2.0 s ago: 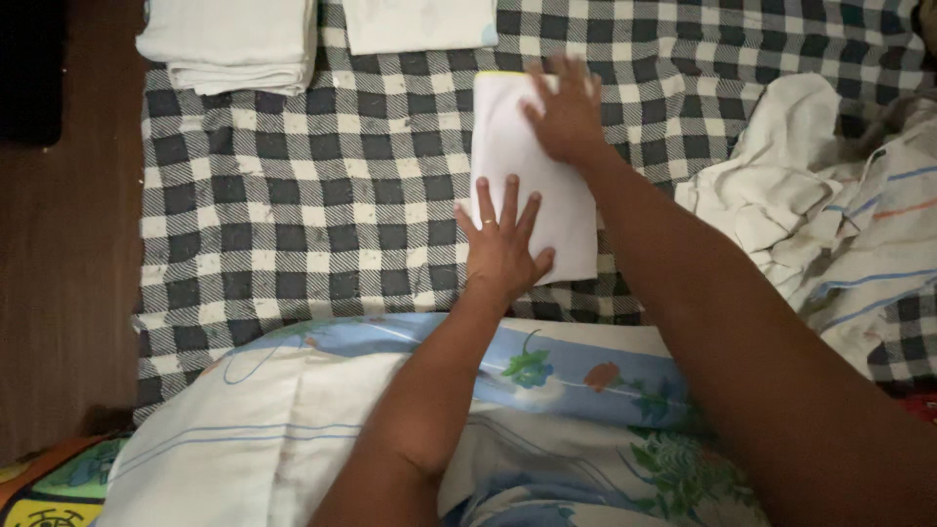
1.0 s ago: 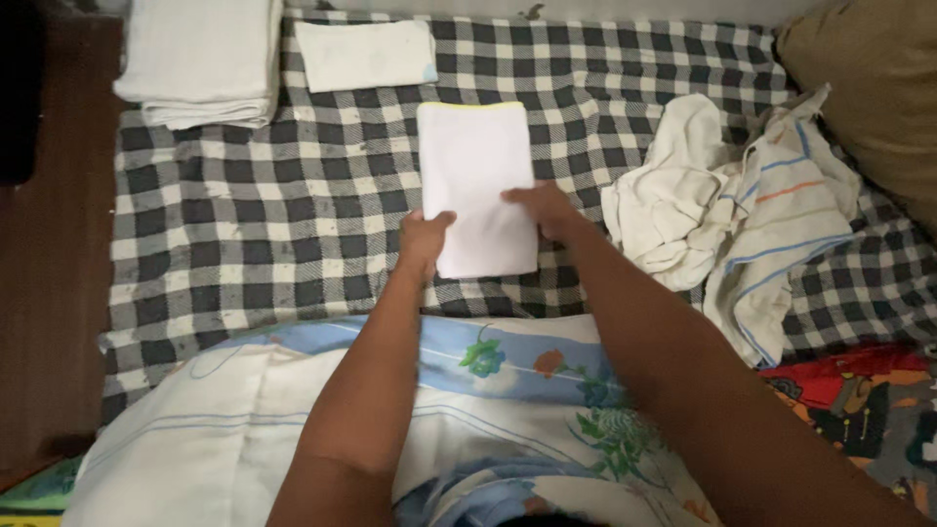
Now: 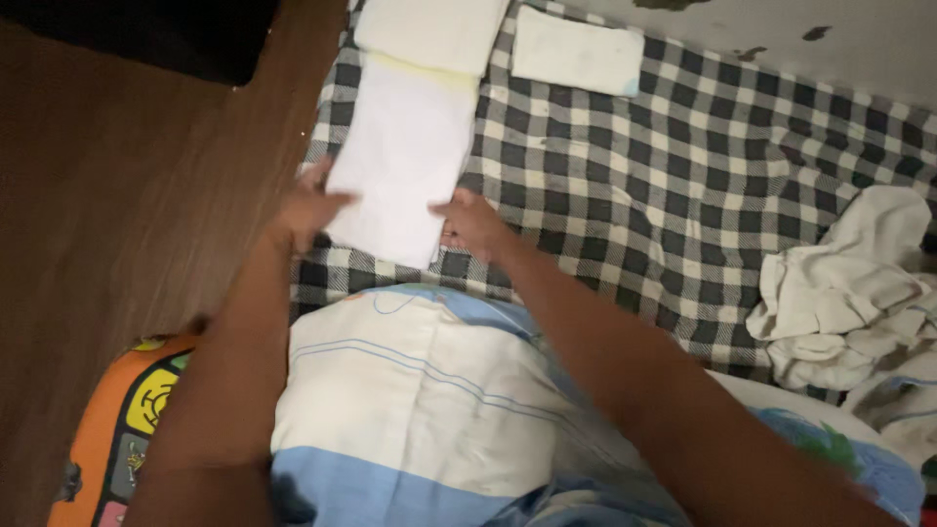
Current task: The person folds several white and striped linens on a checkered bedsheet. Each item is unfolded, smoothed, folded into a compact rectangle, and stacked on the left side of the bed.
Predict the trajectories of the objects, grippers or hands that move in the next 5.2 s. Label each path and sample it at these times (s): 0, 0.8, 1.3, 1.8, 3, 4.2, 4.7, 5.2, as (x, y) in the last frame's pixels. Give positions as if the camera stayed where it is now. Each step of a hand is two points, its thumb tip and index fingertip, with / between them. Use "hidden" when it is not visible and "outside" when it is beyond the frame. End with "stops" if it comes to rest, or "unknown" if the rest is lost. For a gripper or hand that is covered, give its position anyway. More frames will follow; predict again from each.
white cloth with yellow trim: (403, 161) (431, 208) stops
cream white cloth: (846, 278) (846, 278) (856, 264) (867, 275) (695, 309) (676, 285) (669, 175) (806, 77)
left hand: (355, 199)/(330, 159) (419, 199)/(398, 151) (727, 324)/(728, 287) (689, 302)/(687, 280) (659, 327)/(656, 274) (635, 265)/(615, 233) (456, 145)/(445, 115) outside
right hand: (428, 203)/(431, 198) (622, 236)/(618, 224) (792, 278)/(822, 263) (828, 275)/(846, 271) (739, 305)/(739, 281) (800, 227)/(793, 199) unknown

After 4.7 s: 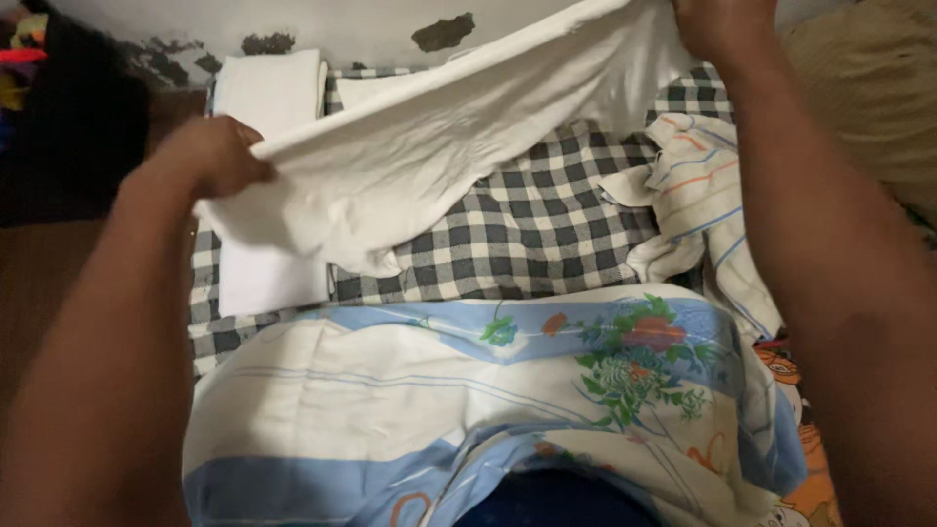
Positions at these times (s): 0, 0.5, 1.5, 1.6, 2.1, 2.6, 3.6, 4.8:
cream white cloth: (439, 146) (499, 51) (490, 187) (488, 187) (470, 192) (453, 173) (449, 174) (469, 107)
left hand: (269, 177)/(257, 160) (178, 9)/outside (318, 232)/(312, 245) (317, 235)/(313, 240) (390, 207)/(374, 184) (446, 209)/(436, 193) (381, 166)/(375, 148) (342, 164)/(340, 190)

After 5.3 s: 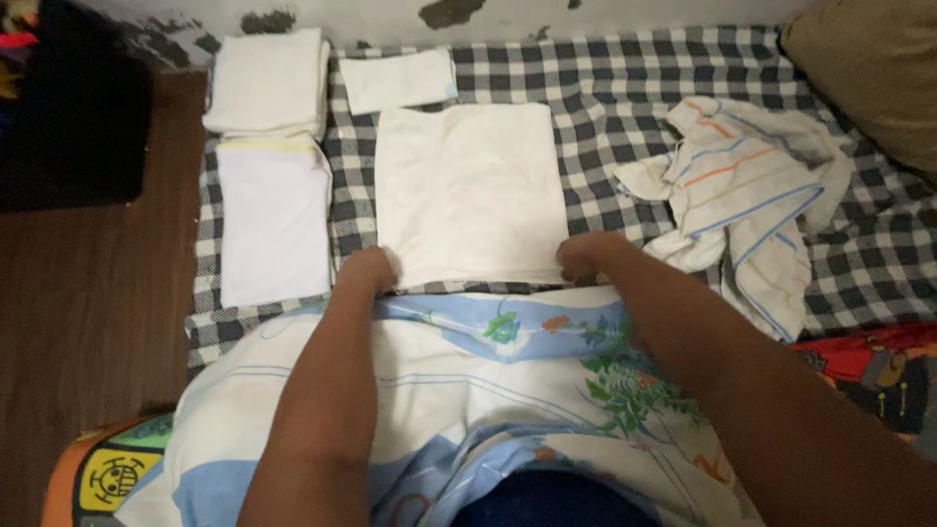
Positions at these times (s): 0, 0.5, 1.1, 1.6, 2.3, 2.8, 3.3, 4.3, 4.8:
cream white cloth: (470, 195) (479, 185) (479, 185) (479, 185) (479, 185) (479, 185) (467, 180) (477, 232) (471, 190)
left hand: (393, 276)/(386, 274) (493, 200)/(491, 175) (426, 140)/(399, 107) (461, 157)/(421, 122) (424, 211)/(393, 180) (435, 236)/(412, 201) (396, 255)/(360, 233) (403, 339)/(399, 321) (382, 171)/(387, 175)
right hand: (575, 281)/(580, 277) (485, 193)/(483, 175) (543, 138)/(563, 110) (531, 109)/(553, 81) (535, 197)/(565, 169) (557, 240)/(569, 192) (555, 264)/(540, 257) (603, 277)/(598, 271) (554, 144)/(556, 134)

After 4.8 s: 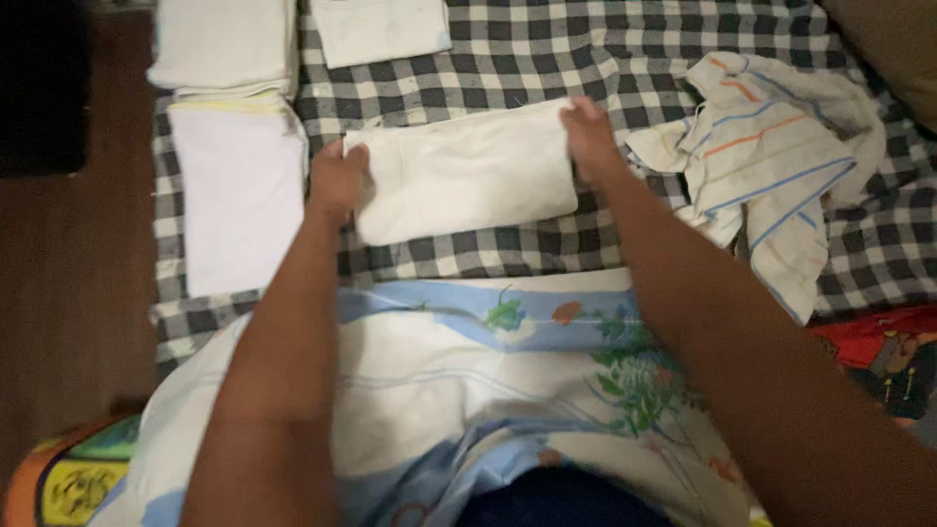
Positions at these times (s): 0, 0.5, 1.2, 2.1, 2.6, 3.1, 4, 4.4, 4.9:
cream white cloth: (464, 173) (465, 163) (454, 154) (454, 154) (454, 154) (448, 166) (397, 172) stops
left hand: (364, 149)/(369, 152) (370, 150)/(355, 157) (450, 181)/(422, 137) (397, 136)/(367, 96) (409, 162)/(372, 126) (390, 173)/(370, 171) (365, 152)/(366, 171) (386, 159)/(377, 145) (398, 177)/(375, 145)
right hand: (558, 122)/(560, 110) (558, 109)/(577, 86) (506, 155)/(522, 117) (517, 114)/(547, 70) (537, 140)/(581, 106) (533, 148)/(547, 142) (360, 219)/(363, 199) (391, 198)/(382, 174) (391, 194)/(392, 136)

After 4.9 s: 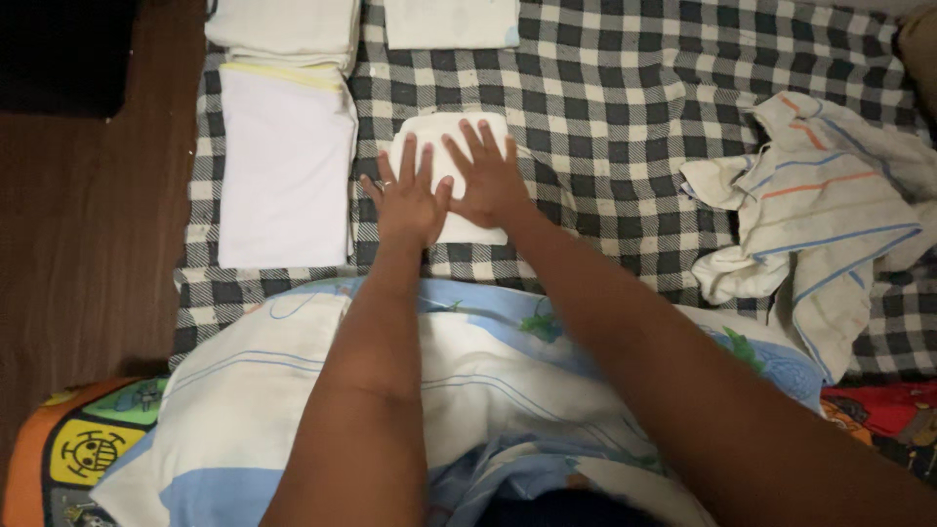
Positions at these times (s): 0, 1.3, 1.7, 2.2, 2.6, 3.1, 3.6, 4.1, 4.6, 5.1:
cream white cloth: (454, 176) (442, 78) (384, 51) outside (304, 2) stops
orange and blue striped towel: (820, 208) (820, 208) (820, 208) (820, 208) (820, 208) (835, 215) (866, 232) (853, 239) stops
thin white cloth: (735, 274) (735, 274) (735, 274) (735, 274) (735, 274) (735, 274) (735, 274) (705, 270) (583, 223) (570, 277)
left hand: (450, 181)/(430, 144) (309, 111)/(380, 93) (357, 42)/(292, 38) (306, 16)/(241, 32) (292, 37)/(214, 49) (536, 180)/(506, 131) (521, 225)/(502, 182) (540, 231)/(532, 197) (550, 197)/(511, 148) (522, 210)/(518, 206)
right hand: (439, 197)/(449, 137) (468, 99)/(476, 61) (449, 69)/(470, 42) (455, 183)/(468, 137) (479, 201)/(478, 167) (710, 229)/(734, 188) (825, 187)/(850, 174) (719, 278)/(712, 248) (630, 145)/(608, 126) (591, 229)/(573, 181)

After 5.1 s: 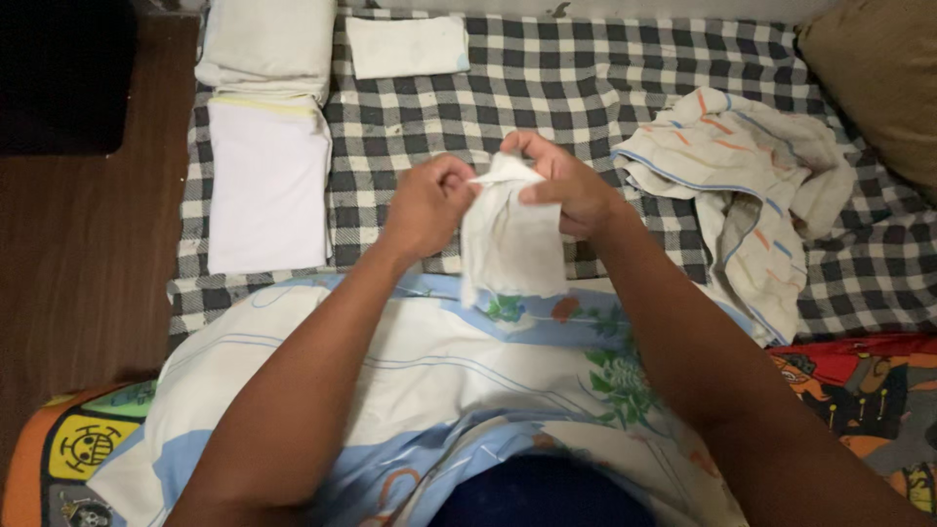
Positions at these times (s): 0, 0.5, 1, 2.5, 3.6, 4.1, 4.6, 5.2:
thin white cloth: (512, 231) (462, 193) (491, 182) (475, 186) (489, 131) (513, 20) (449, 188) (441, 185)
left hand: (471, 184)/(467, 182) (434, 164)/(409, 138) (443, 168)/(426, 139) (470, 161)/(474, 167) (272, 91)/(274, 84) outside (272, 268)/(270, 261) (292, 158)/(259, 161)
right hand: (525, 188)/(509, 152) (556, 147)/(558, 142) (593, 105)/(553, 116) (545, 140)/(531, 160) (755, 30)/(760, 21) (847, 8)/outside (683, 210)/(674, 201) (519, 166)/(519, 134)

